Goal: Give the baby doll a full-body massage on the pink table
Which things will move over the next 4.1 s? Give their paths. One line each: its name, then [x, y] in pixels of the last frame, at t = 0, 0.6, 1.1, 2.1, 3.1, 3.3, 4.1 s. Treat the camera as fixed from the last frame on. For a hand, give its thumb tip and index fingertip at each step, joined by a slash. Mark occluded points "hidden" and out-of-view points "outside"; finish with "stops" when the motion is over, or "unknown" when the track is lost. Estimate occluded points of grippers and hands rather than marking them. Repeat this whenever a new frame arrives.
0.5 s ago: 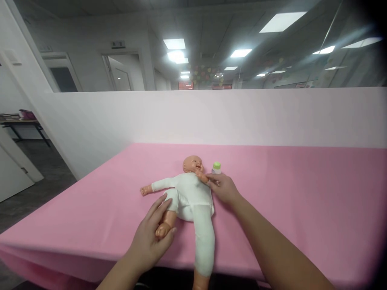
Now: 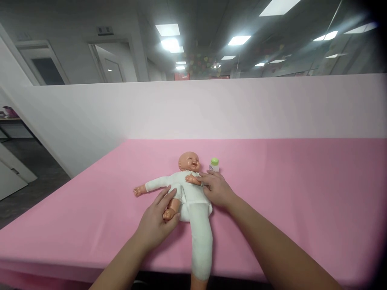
left hand: [174, 213]/[176, 190] [171, 214]/[170, 193] [155, 280]/[161, 251] [172, 217]/[169, 191] [169, 218]/[165, 192] [164, 233]/[163, 202] [150, 239]/[147, 208]
right hand: [208, 186]/[193, 179] [207, 179]/[205, 170] [224, 175]/[232, 170] [200, 184]/[195, 180] [211, 173]/[214, 163] [221, 167]/[229, 159] [230, 171]/[239, 163]

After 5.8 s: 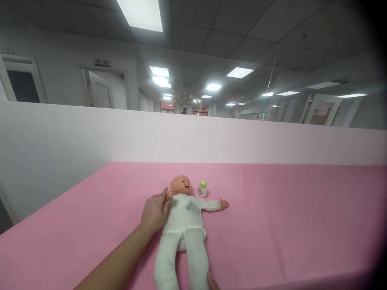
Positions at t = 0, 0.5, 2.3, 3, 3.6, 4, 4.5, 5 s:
left hand: [169, 200]/[168, 190] [174, 209]/[179, 197] [169, 200]/[169, 192] [172, 211]/[179, 198] [171, 204]/[172, 197] [163, 197]/[161, 203] [161, 196]/[162, 200] [176, 210]/[177, 199]

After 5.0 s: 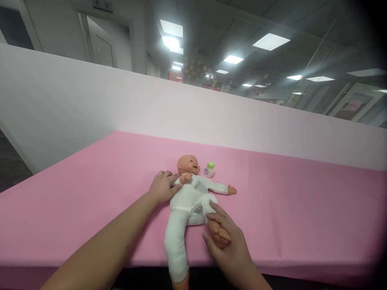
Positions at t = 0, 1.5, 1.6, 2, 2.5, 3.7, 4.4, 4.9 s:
left hand: [181, 185]/[183, 175] [174, 176]/[174, 176] [175, 177]/[174, 177] [164, 169]/[164, 170] [169, 171]/[171, 169] [177, 178]/[179, 171] [167, 171]/[164, 171] [166, 171]/[164, 167]

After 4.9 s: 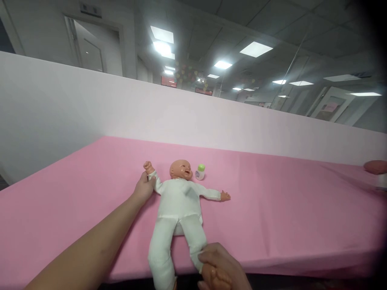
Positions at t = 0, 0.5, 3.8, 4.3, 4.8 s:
baby doll in white clothes: [180, 206] [178, 206] [177, 199] [182, 202] [180, 200]
left hand: [156, 176]/[154, 172] [165, 187]/[171, 175] [165, 179]/[164, 172] unknown
right hand: [202, 280]/[199, 258] [192, 219]/[189, 204] [180, 222]/[180, 210] [197, 276]/[198, 261] [195, 259]/[202, 237]

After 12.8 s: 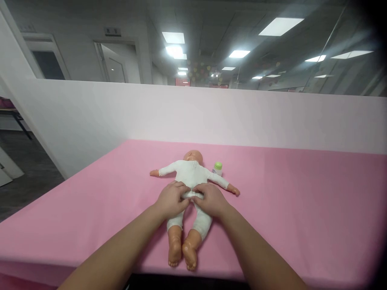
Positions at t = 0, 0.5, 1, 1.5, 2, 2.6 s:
baby doll in white clothes: [191, 184] [191, 189] [189, 193] [190, 193] [190, 197] [189, 203]
left hand: [190, 199]/[194, 193] [187, 193]/[189, 189] [183, 190]/[181, 199] [183, 195]/[190, 190] [186, 197]/[189, 190] [187, 196]/[187, 198]
right hand: [195, 197]/[193, 195] [197, 191]/[196, 194] [196, 195]/[199, 201] [196, 194]/[193, 192] [195, 195]/[194, 193] [194, 197]/[194, 200]

